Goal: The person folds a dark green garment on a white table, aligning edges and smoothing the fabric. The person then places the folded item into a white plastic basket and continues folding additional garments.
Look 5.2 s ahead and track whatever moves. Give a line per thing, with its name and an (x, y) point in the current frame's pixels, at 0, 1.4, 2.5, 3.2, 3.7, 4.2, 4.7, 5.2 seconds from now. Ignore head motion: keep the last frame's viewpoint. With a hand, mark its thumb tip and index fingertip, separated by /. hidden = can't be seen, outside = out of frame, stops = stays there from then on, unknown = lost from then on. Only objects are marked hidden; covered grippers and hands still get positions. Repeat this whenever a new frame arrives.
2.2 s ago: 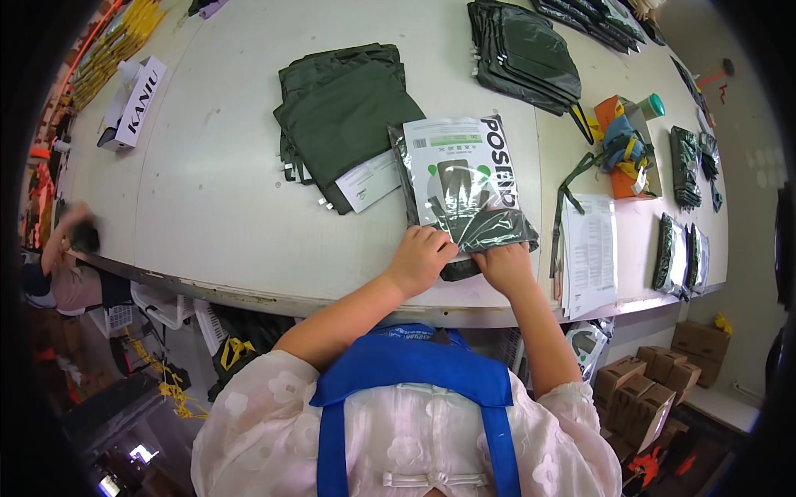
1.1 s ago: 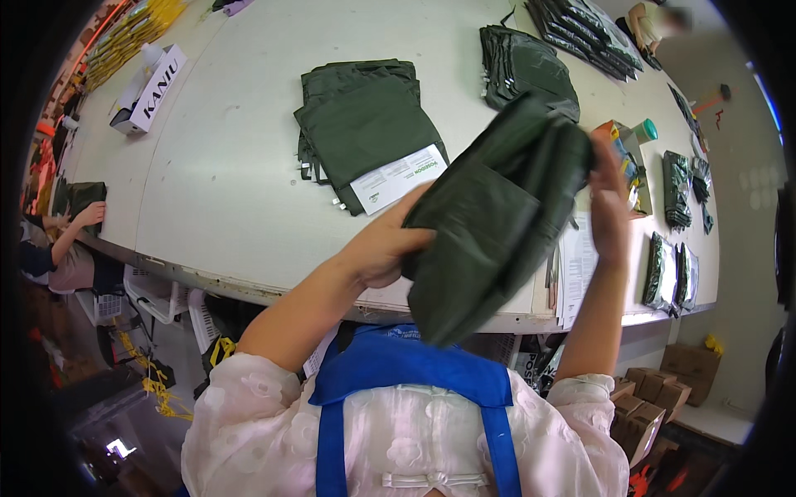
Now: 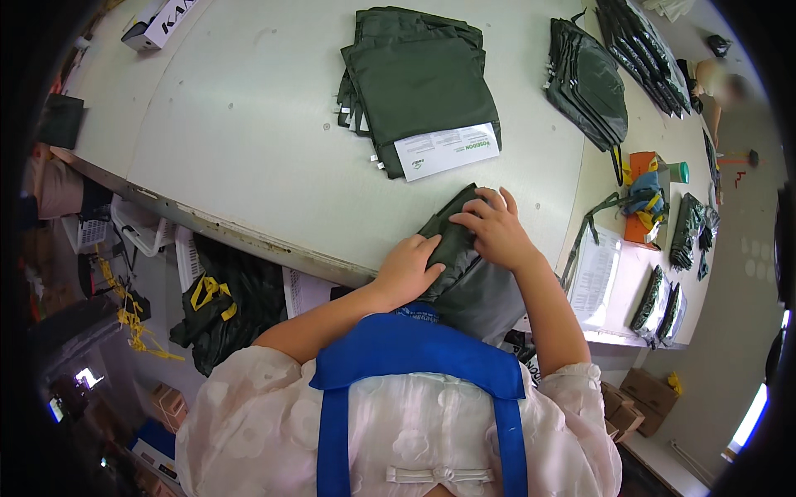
folded dark green garment: (454, 236) (469, 251) (473, 262) (472, 260) (464, 273) (460, 270) (458, 243) (487, 231)
dark green zippered pouch: (483, 296) (498, 292) (505, 298) (503, 299) (494, 301) (491, 291) (484, 266) (517, 246)
left hand: (442, 268)/(439, 238) (464, 262)/(460, 238) (469, 255)/(478, 251) (463, 242)/(461, 237) (474, 215)/(472, 209) (474, 217)/(471, 214) (428, 218)/(426, 212) (454, 223)/(454, 216)
right hand: (481, 234)/(464, 216) (495, 235)/(491, 209) (511, 254)/(513, 220) (514, 228)/(509, 208) (492, 220)/(503, 208) (483, 219)/(501, 203) (494, 208)/(508, 192) (471, 263)/(500, 239)

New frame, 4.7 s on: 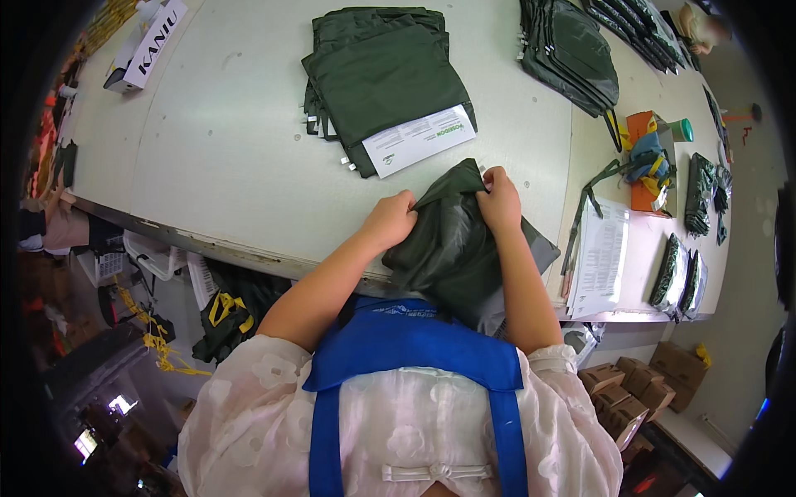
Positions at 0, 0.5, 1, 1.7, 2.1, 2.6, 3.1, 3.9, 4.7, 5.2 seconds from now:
folded dark green garment: (445, 234) (466, 219) (464, 208) (454, 193) hidden hidden hidden hidden hidden hidden
dark green zippered pouch: (475, 255) (503, 231) (498, 229) (490, 217) (482, 224) (480, 231) (475, 234) (470, 243) (477, 243) (484, 246)
left hand: (411, 212)/(408, 207) (437, 214)/(436, 207) (432, 242)/(424, 241) (427, 238)/(419, 232) (416, 223)/(410, 208) (437, 222)/(431, 221) (428, 223)/(422, 219) (420, 213)/(415, 204) (425, 206)/(424, 195) (446, 231)/(429, 191)
right hand: (480, 193)/(492, 174) (455, 254)/(479, 226) (448, 257)/(439, 235) (430, 253)/(436, 227) (430, 231)/(436, 193) (421, 245)/(427, 213) (412, 252)/(420, 208) (451, 260)/(476, 221) (432, 275)/(446, 239) (430, 265)/(444, 238)

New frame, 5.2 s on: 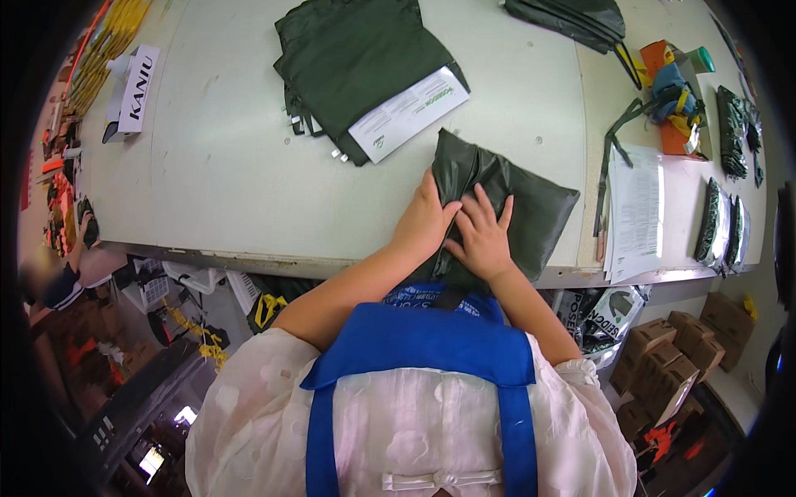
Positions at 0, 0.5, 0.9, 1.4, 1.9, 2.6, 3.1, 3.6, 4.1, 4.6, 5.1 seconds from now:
printed POSEIDON plastic package: hidden hidden hidden hidden (566, 343) (632, 322) (632, 322) hidden hidden hidden hidden
dark green zippered pouch: (500, 214) (500, 216) (499, 216) (483, 229) hidden hidden hidden hidden hidden hidden hidden
dark green hooded raincoat: hidden hidden hidden hidden hidden hidden hidden hidden (320, 253) (237, 362) (218, 412)
small red thread snips: (599, 246) (599, 246) (599, 246) (599, 246) (599, 246) (599, 246) (599, 246) (600, 210) (389, 152) hidden hidden
left hand: (456, 204)/(429, 165) (458, 190)/(430, 159) (458, 187)/(432, 159) (444, 202)/(427, 178) (523, 414)/(555, 389) (516, 334)/(523, 315) (454, 324)/(450, 304) (345, 310)/(333, 305) (326, 265)/(321, 260) (247, 377)/(240, 347) (206, 406)/(173, 367)
right hand: (446, 242)/(455, 212) (437, 280)/(430, 271) (444, 247)/(448, 243) (473, 189)/(485, 179) (563, 387)/(591, 373) (614, 371)/(614, 375) (606, 212)/(618, 197) (606, 202)/(606, 189) (392, 152)/(392, 139) (260, 283)/(265, 298) (397, 140)/(398, 98)

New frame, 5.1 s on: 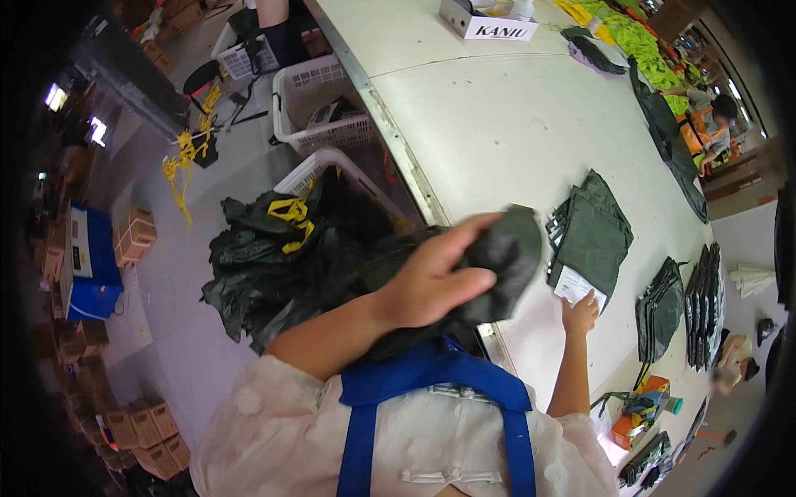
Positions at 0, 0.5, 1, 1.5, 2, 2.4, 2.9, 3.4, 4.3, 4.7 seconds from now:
dark green hooded raincoat: (429, 280) (472, 327) (485, 298) (608, 222) (602, 216) (593, 234) (589, 238) (593, 234) (651, 183) (625, 247)
left hand: (495, 281)/(515, 222) (358, 274)/(368, 283) (338, 205)/(318, 175) (700, 171)/(715, 150) (555, 249)/(569, 244) (558, 286)/(565, 272) (545, 205)/(529, 179) (559, 192)/(540, 179) (727, 146)/(729, 141) (608, 334)/(607, 343)
right hand: (571, 301)/(596, 291) (569, 324)/(560, 334) (618, 367)/(609, 370) (581, 310)/(603, 303) (594, 293)/(610, 285) (636, 278)/(649, 266) (595, 316)/(596, 319) (624, 295)/(616, 285) (630, 211)/(629, 196) (638, 297)/(630, 283)

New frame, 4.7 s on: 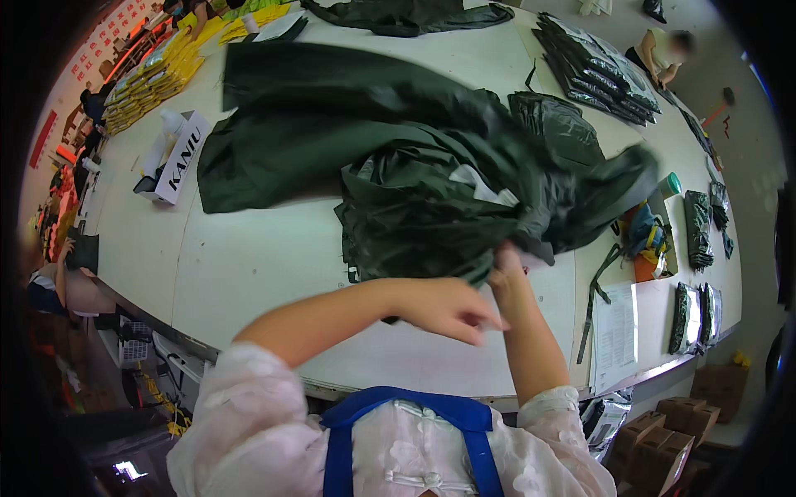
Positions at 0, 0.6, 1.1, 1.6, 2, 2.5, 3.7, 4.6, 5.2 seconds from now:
dark green hooded raincoat: (435, 168) (432, 189) (456, 161) (434, 159) (415, 176) (402, 203) (395, 230) (408, 226) (421, 253)
left hand: (471, 344)/(491, 330) (276, 153)/(279, 156) (376, 93)/(351, 93) (345, 29)/(343, 19) (336, 268)/(316, 259) (405, 404)/(435, 393) (401, 361)/(400, 339) (333, 349)/(349, 345) (348, 354)/(341, 350)
right hand: (487, 218)/(464, 215) (514, 277)/(492, 269) (522, 214)/(496, 201) (502, 324)/(462, 300) (469, 255)/(466, 264) (449, 344)/(415, 333) (408, 360)/(408, 330) (496, 384)/(500, 378) (408, 407)/(405, 387)

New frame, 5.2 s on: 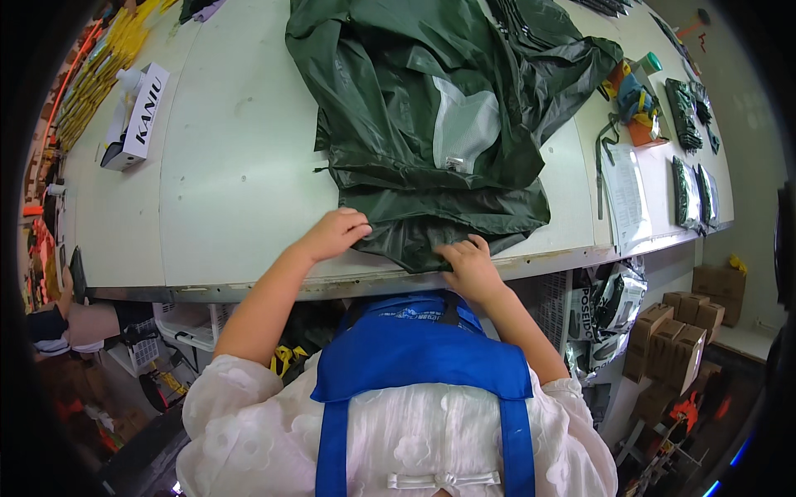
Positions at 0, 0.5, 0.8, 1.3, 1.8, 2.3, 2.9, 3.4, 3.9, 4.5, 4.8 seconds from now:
dark green hooded raincoat: (429, 106) (434, 121) (429, 133) (429, 133) (428, 115) (434, 128) (434, 120) (436, 121) (430, 126) (429, 121) (429, 115)
left hand: (368, 229)/(358, 229) (437, 280)/(442, 265) (439, 315)/(454, 302) (356, 233)/(335, 222) (444, 268)/(453, 225) (443, 249)/(459, 226) (432, 202)/(426, 162) (447, 263)/(466, 230) (438, 226)/(452, 211) (444, 238)/(445, 226) (444, 224)/(443, 216)
right hand: (446, 280)/(440, 254) (541, 238)/(546, 212) (533, 219)/(538, 214) (424, 259)/(425, 231) (438, 150)/(438, 147) (521, 231)/(532, 225) (445, 242)/(435, 219) (513, 218)/(499, 190) (470, 234)/(477, 237) (470, 251)/(470, 230) (460, 236)/(456, 224)

